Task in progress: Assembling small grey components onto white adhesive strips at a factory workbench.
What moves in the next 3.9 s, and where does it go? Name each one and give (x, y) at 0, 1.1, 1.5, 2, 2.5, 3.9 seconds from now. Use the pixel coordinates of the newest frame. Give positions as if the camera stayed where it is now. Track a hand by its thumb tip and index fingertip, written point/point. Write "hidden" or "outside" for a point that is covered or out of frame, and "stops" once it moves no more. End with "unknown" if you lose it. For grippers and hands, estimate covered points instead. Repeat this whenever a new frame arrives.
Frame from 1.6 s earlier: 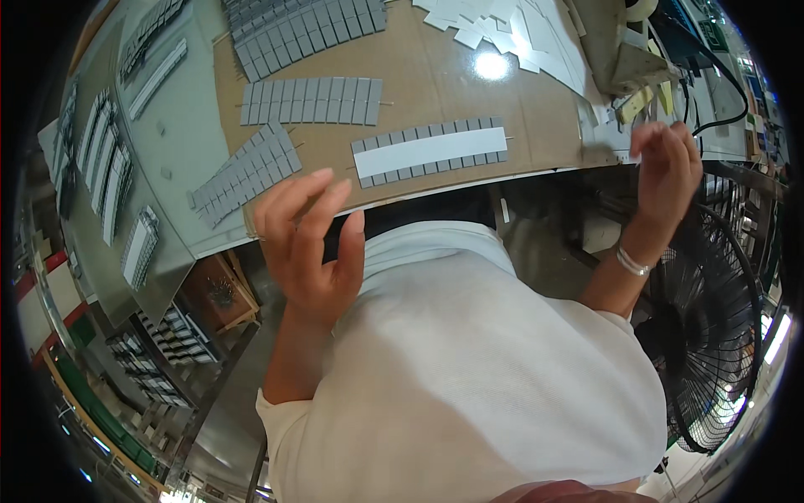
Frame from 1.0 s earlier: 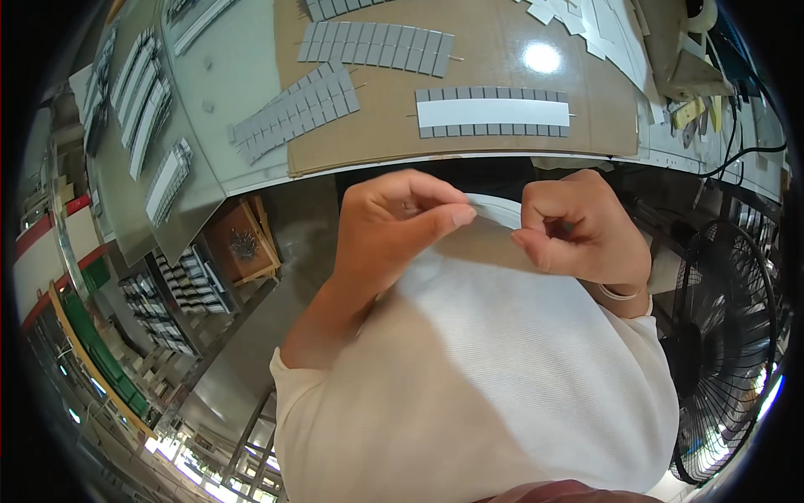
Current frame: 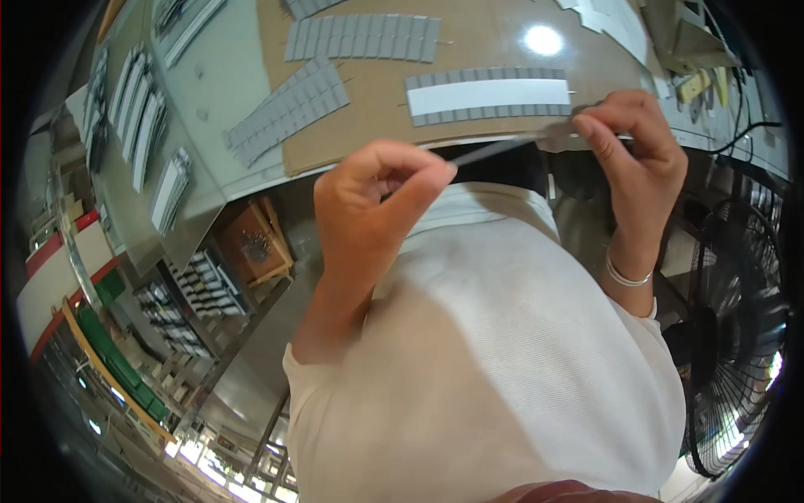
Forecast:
grey segmented tile strip: (487, 94) (487, 94) (489, 91) (494, 97) (420, 160) (162, 185)
grey segmented tile strip: (363, 36) (363, 36) (363, 36) (363, 36) (363, 36) (415, 32)
white paper strip: (487, 94) (487, 94) (492, 91) (494, 97) (420, 160) (161, 184)
piece of clear tape: (513, 143) (513, 107) (496, 107) (496, 107) hidden hidden
left hand: (440, 170)/(431, 162) (413, 122)/(404, 116) (501, 153)/(521, 111) (421, 180)/(413, 164) (378, 183)/(379, 168) (385, 104)/(395, 68)
right hand: (579, 120)/(588, 112) (599, 104)/(613, 97) (546, 174)/(549, 104) (578, 179)/(563, 106) (623, 52)/(625, 25) (499, 103)/(506, 42)

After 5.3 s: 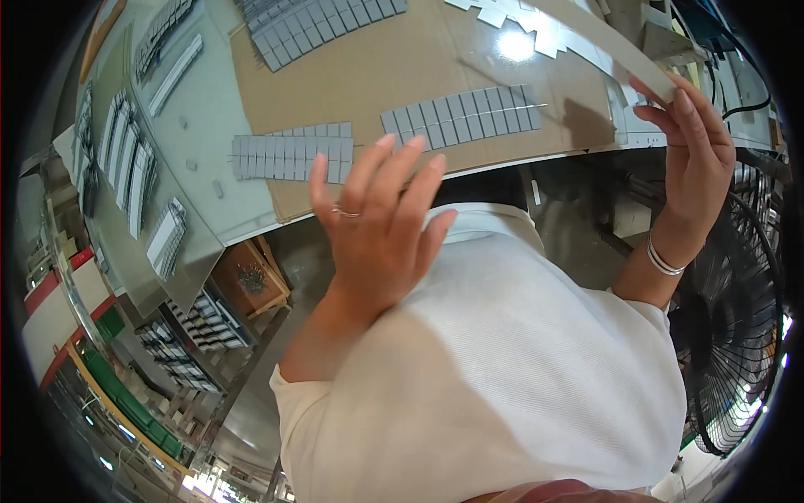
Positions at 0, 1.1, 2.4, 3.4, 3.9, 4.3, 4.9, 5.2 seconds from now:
white paper strip: (605, 41) (466, 117) (458, 122) stops
piece of clear tape: hidden hidden hidden (483, 223) (489, 207) (492, 171) (461, 130) (462, 128)
left hand: (442, 210)/(435, 165) (408, 176)/(400, 151) (391, 184)/(373, 151) (432, 222)/(441, 216) (429, 221)/(418, 217) (425, 216)/(415, 208) (395, 152)/(388, 155) (396, 152)/(390, 154)
right hand: (687, 98)/(664, 71) (548, 99)/(534, 87) (685, 81)/(666, 72) (516, 242)/(549, 244) (541, 207)/(546, 187) (564, 136)/(565, 132) (530, 115)/(545, 111) (526, 116)/(540, 111)

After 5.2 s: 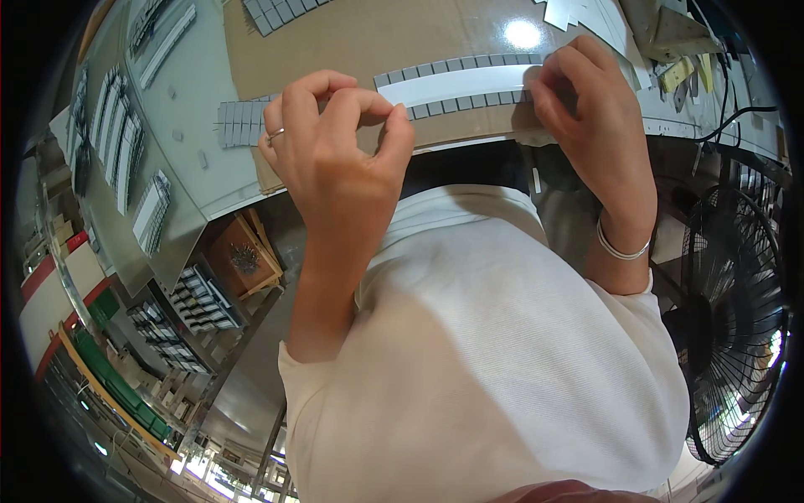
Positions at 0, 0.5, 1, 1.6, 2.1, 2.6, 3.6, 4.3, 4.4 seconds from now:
grey segmented tile strip: (459, 83) (459, 83) (459, 83) (454, 143) (160, 203) (150, 210) stops
grey segmented tile strip: (253, 124) (253, 124) (253, 124) (253, 124) (253, 124) (253, 124) (295, 93) (265, 88) (251, 83)
white paper strip: (459, 82) (459, 82) (459, 82) (454, 143) (159, 204) (148, 210) stops
white paper strip: hidden hidden hidden hidden hidden hidden (624, 70) (637, 8) (634, 11)
left hand: (391, 116)/(385, 118) (459, 135)/(462, 94) (403, 160)/(396, 123) (412, 174)/(418, 161) (147, 243)/(153, 230) (135, 252)/(132, 252) (317, 105)/(312, 57) (291, 90)/(279, 29) (285, 83)/(258, 16)
right hand: (534, 86)/(550, 80) (562, 131)/(569, 77) (544, 165)/(537, 89) (577, 91)/(575, 58) (589, 30)/(573, 7) (583, 33)/(565, 5) (663, 118)/(660, 94) (682, 101)/(669, 76) (683, 102)/(668, 75)

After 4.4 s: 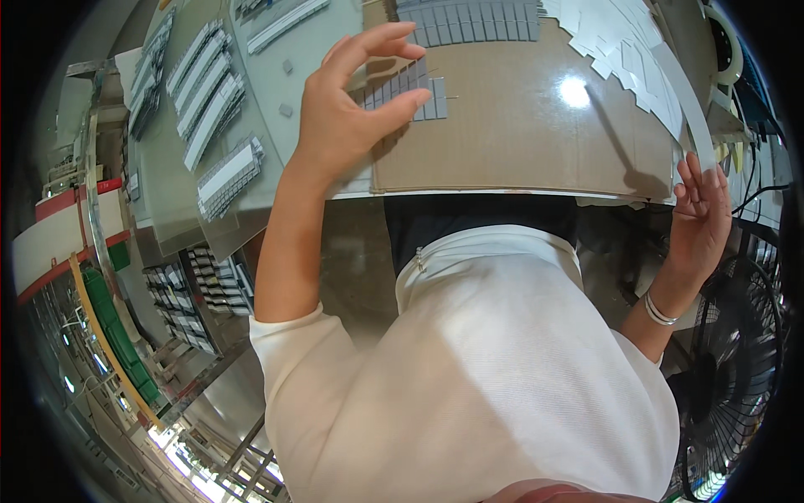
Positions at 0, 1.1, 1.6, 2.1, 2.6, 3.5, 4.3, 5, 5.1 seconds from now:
grey segmented tile strip: (389, 89) (526, 151) stops
white paper strip: (687, 101) (606, 111) (532, 255) (498, 242) (497, 242) (513, 248) (647, 119) (531, 148) (527, 148)
left hand: (423, 101)/(418, 35) (464, 191)/(461, 161) (471, 196)/(480, 181) (500, 184)/(508, 181) (498, 182)/(511, 177) (507, 184)/(526, 179) (458, 193)/(466, 172) (462, 183)/(466, 170) (459, 185)/(464, 169)
right hand: (714, 181)/(705, 157) (677, 147)/(662, 124) (599, 241)/(595, 229) (553, 236)/(553, 231) (552, 234)/(554, 230) (570, 237)/(569, 230) (705, 167)/(694, 143) (601, 141)/(589, 135) (596, 141)/(585, 136)

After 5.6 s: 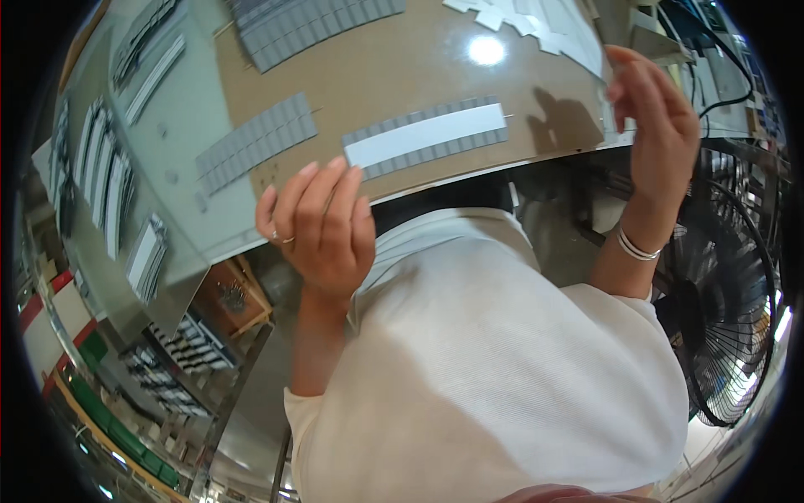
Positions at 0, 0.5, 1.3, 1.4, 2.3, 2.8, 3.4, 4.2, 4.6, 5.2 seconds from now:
piece of clear tape: hidden hidden hidden hidden (433, 241) (459, 186) (458, 187) (460, 191) (470, 217) (443, 182)
left hand: (356, 198)/(355, 172) (338, 207)/(326, 174) (367, 236)/(366, 214) (389, 238)/(389, 210) (401, 263)/(393, 258) (429, 221)/(426, 223) (430, 213)/(428, 218) (423, 230)/(408, 234) (418, 273)/(401, 274) (374, 219)/(362, 222)
right hand: (636, 74)/(616, 54) (669, 5)/(659, 16) (659, 125)/(652, 148) (631, 146)/(630, 167) (467, 242)/(495, 231) (498, 220)/(505, 216) (499, 219)/(504, 215) (513, 215)/(512, 214) (517, 176)/(518, 161) (507, 150)/(523, 145)

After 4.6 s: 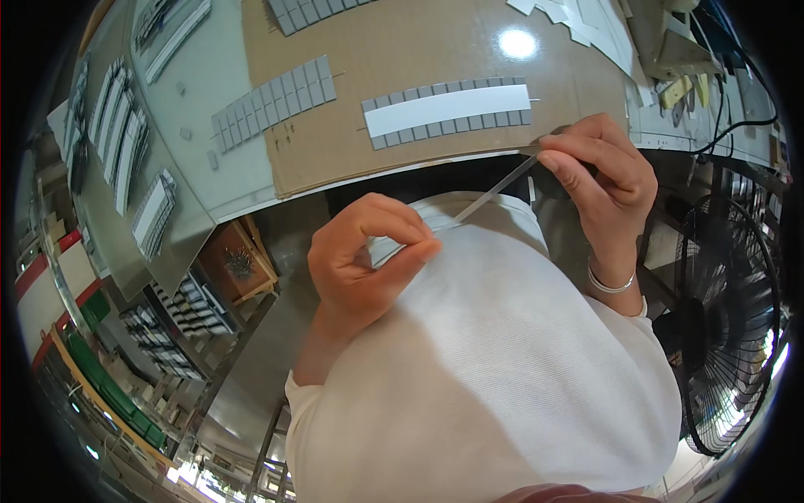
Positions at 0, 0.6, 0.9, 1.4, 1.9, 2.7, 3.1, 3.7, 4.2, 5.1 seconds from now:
grey segmented tile strip: (447, 109) (447, 109) (447, 109) (447, 109) (447, 109) (430, 156) (371, 185) (153, 209) stops
grey segmented tile strip: (273, 102) (273, 102) (273, 102) (273, 102) (273, 102) (273, 102) (273, 102) (273, 102) (281, 97) (419, 107)
white paper strip: (447, 107) (447, 107) (447, 107) (447, 107) (447, 107) (430, 156) (370, 185) (152, 210) stops
piece of clear tape: (491, 192) (467, 154) (449, 117) (451, 118) hidden hidden hidden hidden hidden hidden
left hand: (432, 245)/(414, 243) (392, 185)/(379, 186) (379, 135)/(370, 138) (378, 139)/(369, 141) (454, 157)/(468, 119) (379, 201)/(378, 186) (324, 211)/(322, 202) (129, 250)/(123, 257) (321, 160)/(313, 110) (337, 167)/(333, 145)
right hand: (542, 157)/(545, 142) (535, 130)/(551, 127) (520, 105)/(536, 102) (521, 106)/(532, 101) (542, 160)/(547, 102) (519, 195)/(508, 128) (594, 31)/outside (593, 40)/(568, 9) (552, 119)/(561, 63) (595, 142)/(593, 120)

